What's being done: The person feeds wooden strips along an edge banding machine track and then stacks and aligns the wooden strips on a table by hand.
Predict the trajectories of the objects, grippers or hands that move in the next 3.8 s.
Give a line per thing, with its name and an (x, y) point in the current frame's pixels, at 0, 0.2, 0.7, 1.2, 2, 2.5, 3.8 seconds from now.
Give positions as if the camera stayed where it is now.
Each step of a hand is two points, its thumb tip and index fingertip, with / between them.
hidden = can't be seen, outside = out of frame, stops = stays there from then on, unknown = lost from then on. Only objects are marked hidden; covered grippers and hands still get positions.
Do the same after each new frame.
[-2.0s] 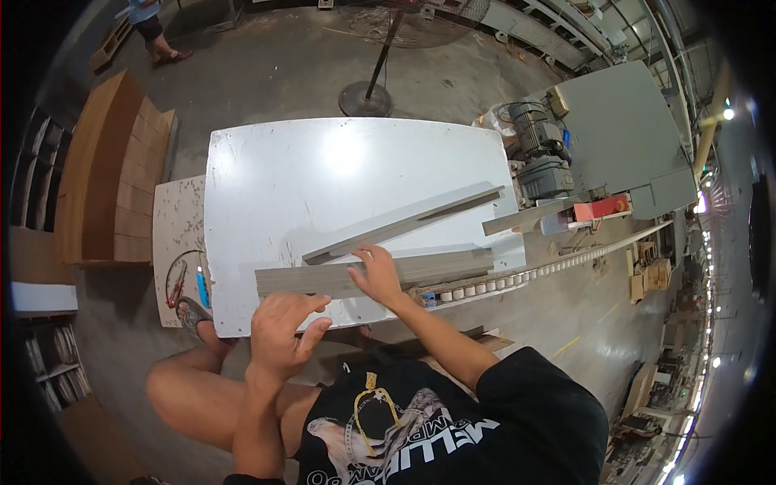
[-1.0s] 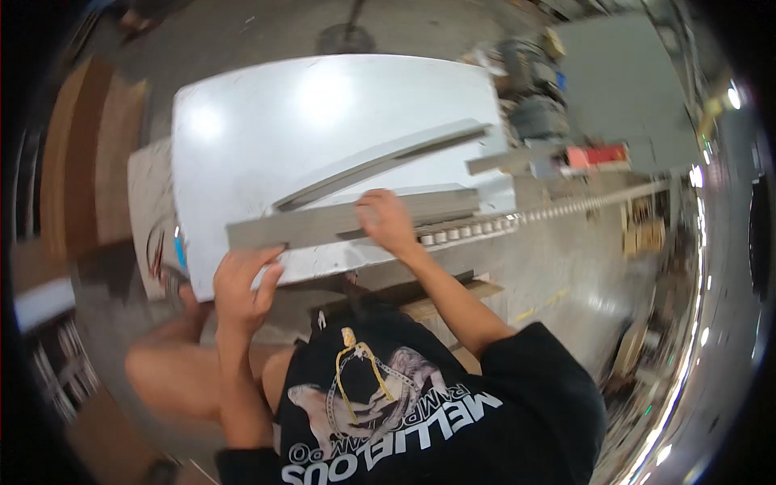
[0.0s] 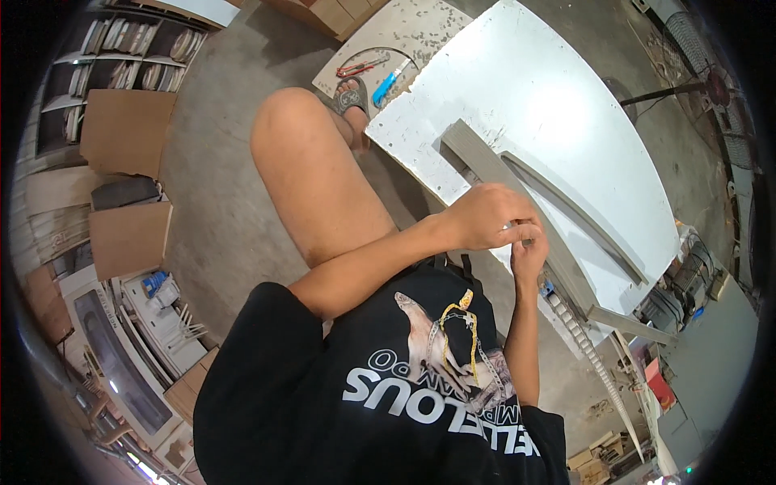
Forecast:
grey wooden strip: (580, 212) (580, 212) (580, 212) (580, 212) (591, 204) (583, 208) (552, 198)
grey wooden strip: (630, 325) (630, 325) (630, 325) (626, 285) (592, 233) (581, 220) (564, 206)
left hand: (535, 231)/(532, 223) (548, 247)/(545, 239) (515, 213)/(520, 202) (475, 169)/(477, 147) (507, 134)/(492, 123) (478, 109)/(477, 94) (466, 138)/(464, 125)
right hand: (518, 225)/(519, 219) (520, 234)/(522, 225) (524, 225)/(529, 215) (601, 295)/(604, 277) (553, 206)/(571, 178) (557, 200)/(568, 184) (537, 189)/(548, 177)

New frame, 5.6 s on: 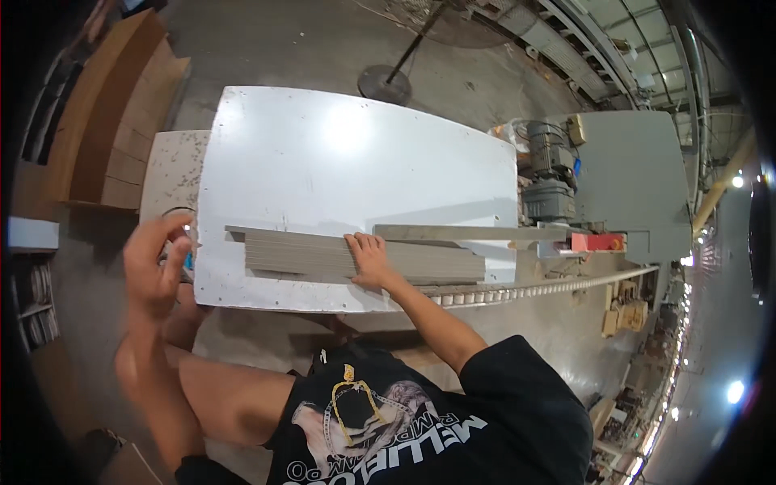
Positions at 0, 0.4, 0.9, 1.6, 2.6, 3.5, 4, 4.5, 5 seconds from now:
left hand: (199, 246)/(193, 228) (300, 320)/(293, 300) (268, 320)/(253, 292) (311, 343)/(302, 318) (315, 348)/(309, 316) (316, 349)/(310, 320) (308, 311)/(303, 289) (320, 312)/(312, 292) (294, 318)/(293, 292)

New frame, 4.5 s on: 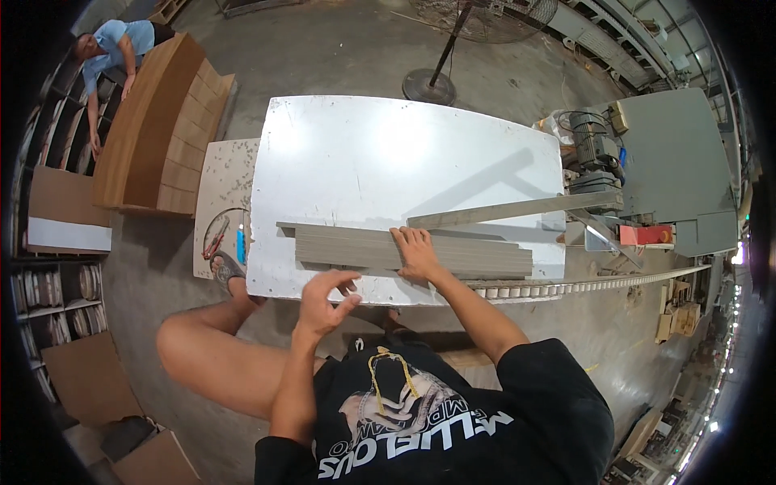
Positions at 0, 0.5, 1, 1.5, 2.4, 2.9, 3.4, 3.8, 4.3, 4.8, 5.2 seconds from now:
grey wooden strip: (519, 209) (519, 209) (519, 209) (483, 217) (361, 167) (354, 176) (364, 175) (367, 175) (362, 175) (369, 172) (370, 173)
grey wooden strip: (603, 234) (603, 234) (603, 234) (578, 231) (493, 200) (486, 204) stops
left hand: (360, 296)/(354, 278) (333, 299)/(336, 278) (319, 297)/(327, 285) (343, 306)/(340, 297) (362, 308)/(354, 294) (348, 305)/(361, 285) (361, 326)/(373, 305) (351, 322)/(361, 298) (359, 324)/(377, 300) (326, 312)/(356, 278) (299, 307)/(337, 273)
right hand: (400, 271)/(395, 229) (399, 271)/(394, 229) (438, 232)/(441, 189) (563, 233)/(567, 208) (423, 182)/(424, 167) (442, 201)/(446, 180) (450, 200)/(450, 179) (450, 198)/(450, 179) (447, 199)/(446, 180) (452, 192)/(448, 178) (453, 193)/(448, 182)

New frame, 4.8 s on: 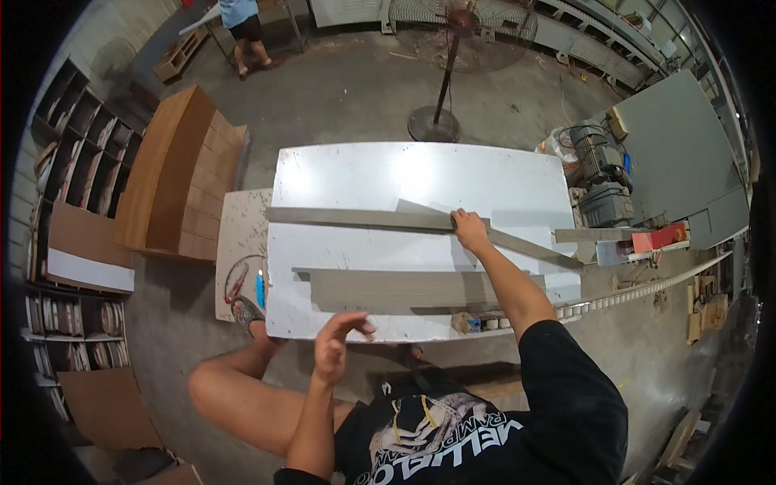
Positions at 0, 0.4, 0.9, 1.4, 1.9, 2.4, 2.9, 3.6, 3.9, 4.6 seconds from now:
grey wooden strip: (376, 218) (377, 219) (373, 221) (375, 220) (362, 210) (342, 214) (329, 224) (351, 231) stops
grey wooden strip: (495, 236) (495, 238) (491, 237) (496, 236) (509, 225) (489, 225) (462, 244) stops
left hand: (332, 349)/(362, 318) (307, 346)/(344, 315) (320, 354)/(353, 332) (279, 358)/(325, 326) (291, 318)/(336, 301) (237, 290)/(288, 275) (207, 305)/(260, 281) (271, 327)/(286, 319) (366, 346)/(373, 343) (428, 312)/(426, 313)
right hand: (458, 229)/(452, 216) (459, 229)/(453, 219) (457, 231)/(450, 217) (462, 230)/(455, 217) (462, 224)/(456, 208) (422, 223)/(419, 210) (355, 236)/(361, 219) (427, 327)/(430, 315) (456, 307)/(458, 299) (451, 307)/(455, 301)

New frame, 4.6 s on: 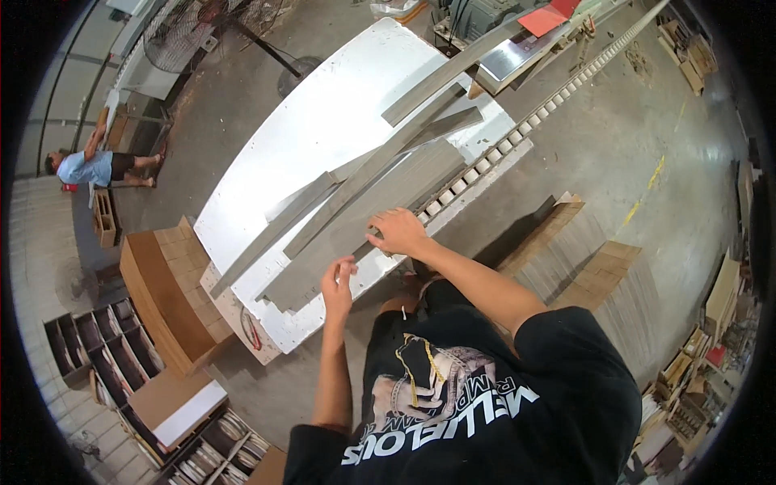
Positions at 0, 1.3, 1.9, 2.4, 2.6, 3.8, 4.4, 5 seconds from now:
grey wooden strip: (272, 233) (272, 233) (272, 233) (272, 233) (272, 233) (295, 221) (340, 177) (327, 188)
grey wooden strip: (370, 160) (370, 160) (370, 160) (370, 160) (370, 160) (370, 160) (364, 171) (341, 185)
grey wooden strip: (373, 167) (373, 167) (373, 167) (362, 188) (355, 194) (351, 211) (355, 204) (350, 211)
grey wooden strip: (455, 67) (349, 175) (356, 170) (353, 176) (345, 183) (345, 210) (351, 203) (346, 209)
left hand: (344, 263)/(351, 261) (302, 253)/(291, 240) (324, 234)/(314, 219) (307, 247)/(299, 231) (305, 251)/(294, 248) (285, 238)/(277, 225) (330, 195)/(327, 176) (318, 212)/(307, 195)
right hand: (370, 238)/(373, 228) (383, 230)/(392, 223) (381, 229)/(390, 223) (383, 236)/(390, 228) (383, 236)/(389, 229) (363, 236)/(349, 193) (364, 245)/(344, 202) (362, 241)/(342, 199)

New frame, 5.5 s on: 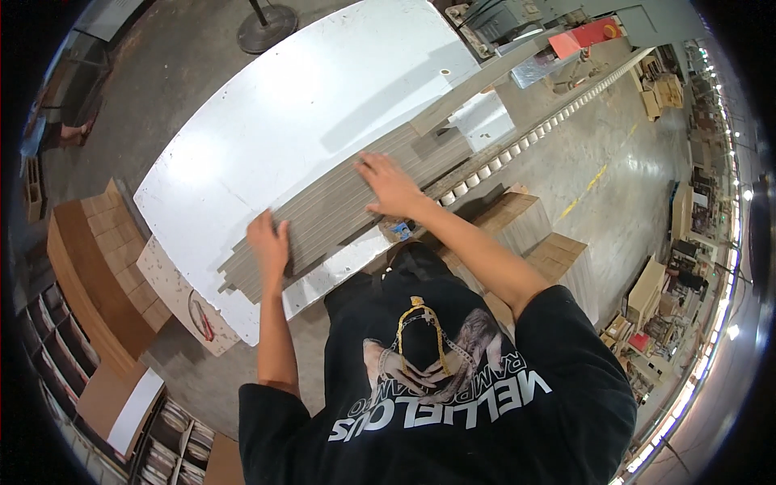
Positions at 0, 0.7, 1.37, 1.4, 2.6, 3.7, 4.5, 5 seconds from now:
stack of grey wooden strips: (346, 204) (348, 203) (348, 203) (348, 203) (325, 213) (342, 202) (335, 212) (329, 216)
grey wooden strip: (483, 76) (409, 83) (331, 151) (333, 157) (310, 182) (326, 168) (319, 167) (319, 167)
left hand: (284, 223)/(267, 211) (294, 199)/(266, 177) (238, 225)/(235, 217) (237, 228)/(235, 220) (205, 291)/(212, 278) (224, 286)/(225, 272) (221, 297)/(224, 284) (225, 300)/(227, 286)
right hand: (368, 206)/(361, 162) (348, 120)/(351, 113) (356, 146)/(367, 116) (368, 135)/(381, 106) (458, 93)/(455, 93) (462, 107)/(463, 112) (451, 114)/(454, 127) (446, 114)/(451, 125)

